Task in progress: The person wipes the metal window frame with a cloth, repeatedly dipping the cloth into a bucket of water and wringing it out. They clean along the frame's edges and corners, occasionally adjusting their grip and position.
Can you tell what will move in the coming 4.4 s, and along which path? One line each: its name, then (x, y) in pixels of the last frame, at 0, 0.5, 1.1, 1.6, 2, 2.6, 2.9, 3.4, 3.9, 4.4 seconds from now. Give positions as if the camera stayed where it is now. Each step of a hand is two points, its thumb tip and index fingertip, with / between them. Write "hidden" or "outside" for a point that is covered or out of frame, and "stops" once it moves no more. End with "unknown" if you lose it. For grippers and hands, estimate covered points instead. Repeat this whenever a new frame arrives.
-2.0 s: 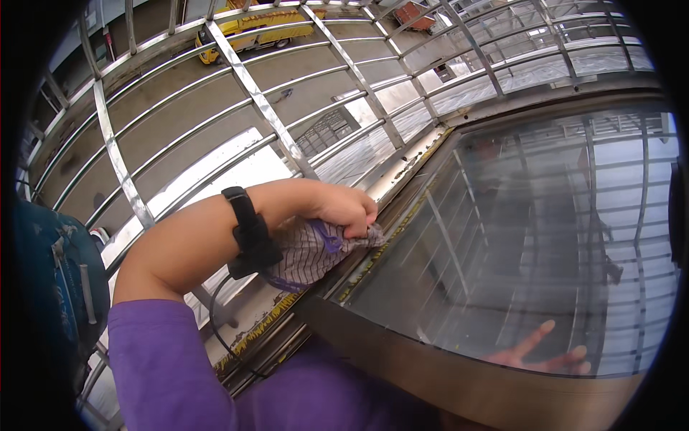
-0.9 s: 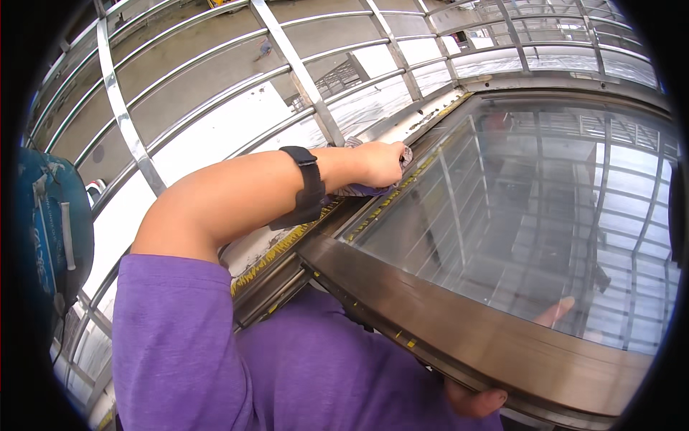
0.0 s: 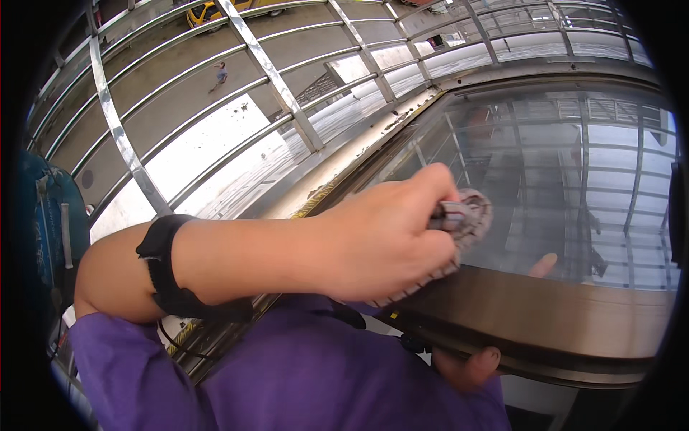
gray checked cloth with purple trim: (458, 224) (359, 233) (510, 236) (373, 118) (442, 129) (357, 174) (443, 103) (388, 151) (277, 213) (226, 254)
left hand: (446, 261)/(456, 232) (335, 219)/(340, 199) (475, 263)/(502, 234) (419, 93)/(423, 72) (466, 111)/(470, 101) (405, 161)/(411, 155) (444, 117)/(445, 108) (401, 139)/(408, 144) (313, 208)/(321, 208) (243, 228)/(261, 201)
right hand: (490, 381)/(570, 329) (462, 327)/(563, 297) (459, 336)/(553, 318) (461, 343)/(497, 287) (481, 325)/(556, 296) (502, 318)/(568, 301) (489, 304)/(563, 289) (487, 306)/(564, 294) (477, 329)/(571, 302) (508, 315)/(594, 329)

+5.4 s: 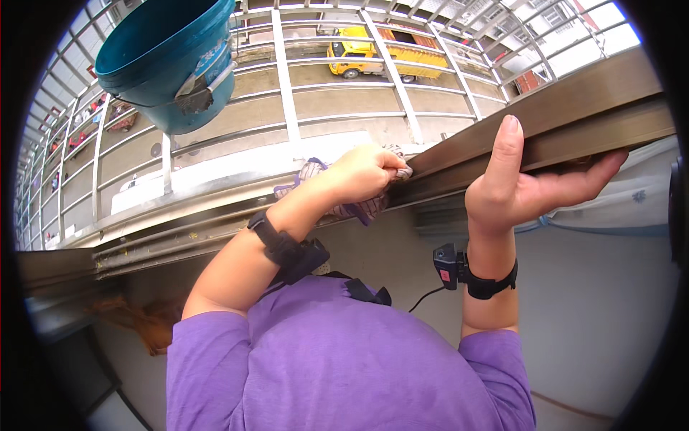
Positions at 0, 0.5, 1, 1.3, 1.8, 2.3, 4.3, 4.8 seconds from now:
gray checked cloth with purple trim: (353, 201) (235, 134) (205, 204) (271, 189) (264, 192) (266, 197) (219, 207) (260, 203)
left hand: (388, 179)/(395, 173) (208, 122)/(220, 120) (271, 233)/(271, 202) (291, 202)/(284, 179) (304, 218)/(305, 214) (317, 213)/(315, 212) (264, 222)/(259, 222) (314, 216)/(309, 216)
right hand: (516, 126)/(620, 148) (525, 130)/(620, 149) (529, 130)/(622, 138) (511, 138)/(560, 124) (529, 137)/(609, 152) (521, 123)/(618, 151) unknown

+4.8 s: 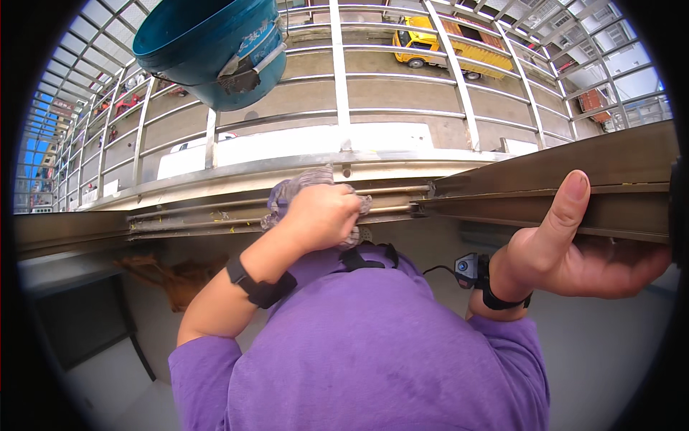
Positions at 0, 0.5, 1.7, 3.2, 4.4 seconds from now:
gray checked cloth with purple trim: (299, 192) (337, 162) (337, 184) (302, 181) (304, 180)
left hand: (353, 213)/(348, 212) (310, 176)/(319, 139) (324, 162)/(340, 146) (385, 225)/(391, 217) (383, 227)/(386, 220)

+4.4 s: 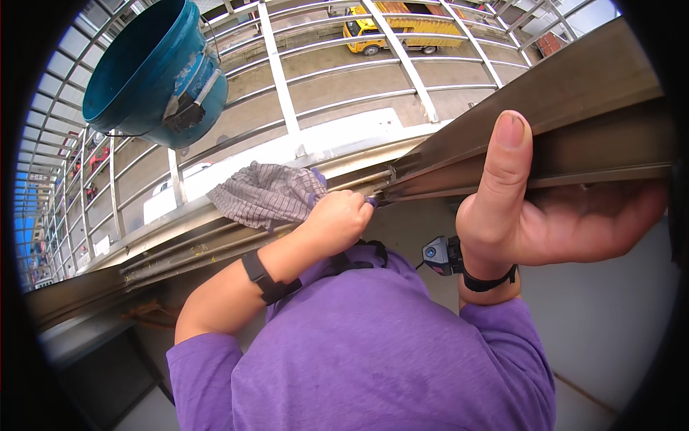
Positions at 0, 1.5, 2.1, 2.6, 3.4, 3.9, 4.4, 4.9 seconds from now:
gray checked cloth with purple trim: (269, 195) (266, 193) (265, 190) (258, 188) (274, 189) (265, 189) (271, 193) (233, 227)
left hand: (357, 222)/(358, 214) (338, 217)/(343, 213) (292, 224)/(296, 220) (276, 232)/(279, 229) (358, 210)/(357, 206) (344, 218)/(342, 215) (185, 243)/(184, 241) (229, 202)/(229, 211)

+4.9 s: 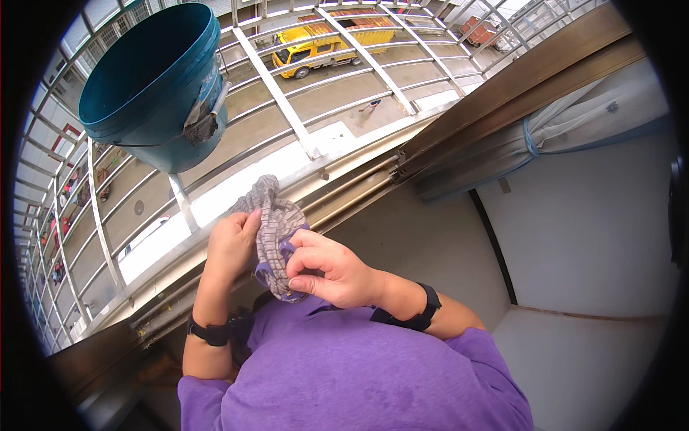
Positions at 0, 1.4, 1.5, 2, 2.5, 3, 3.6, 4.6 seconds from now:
gray checked cloth with purple trim: (274, 232) (288, 226) (303, 221) (269, 228) (262, 239) (342, 201) (266, 217) (262, 221)
left hand: (253, 215)/(251, 226) (243, 227)/(237, 218) (289, 226)/(288, 213) (329, 184)/(327, 180) (347, 209)/(342, 202) (367, 159)/(370, 153) (381, 172)/(381, 166) (377, 173)/(380, 165)
right hand: (292, 287)/(294, 281) (370, 206)/(372, 202) (361, 218)/(363, 215) (358, 245)/(358, 241) (360, 248)/(356, 245) (400, 233)/(395, 229) stops

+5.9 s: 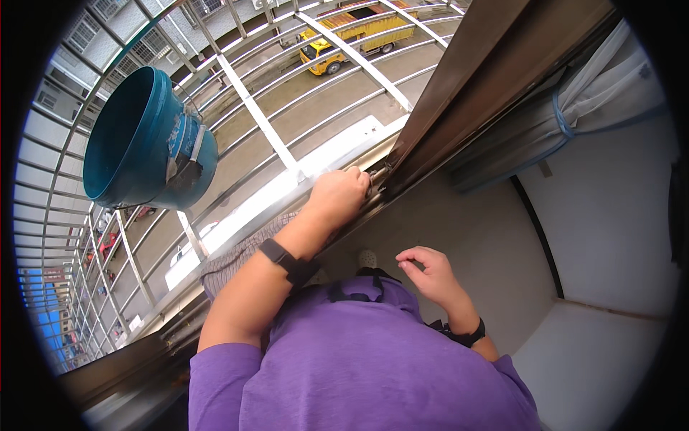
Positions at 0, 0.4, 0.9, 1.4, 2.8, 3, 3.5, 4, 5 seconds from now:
gray checked cloth with purple trim: (245, 254) (298, 252) (249, 244) (244, 251) (237, 259) (263, 252) (234, 272) (228, 293) (237, 293)
left hand: (358, 189)/(359, 185) (330, 203)/(329, 199) (316, 213)/(318, 206) (359, 180)/(360, 176) (318, 213)/(320, 209) (240, 238)/(245, 238) (293, 234)/(296, 231) (189, 298)/(189, 292) (209, 305)/(203, 295)
right hand: (404, 263)/(400, 258) (410, 268)/(407, 265) (397, 269)/(392, 264) (405, 271)/(400, 266) (403, 259)/(399, 254) (391, 256)/(386, 252) (370, 263)/(365, 261) (326, 235)/(325, 225) (295, 276)/(289, 251)

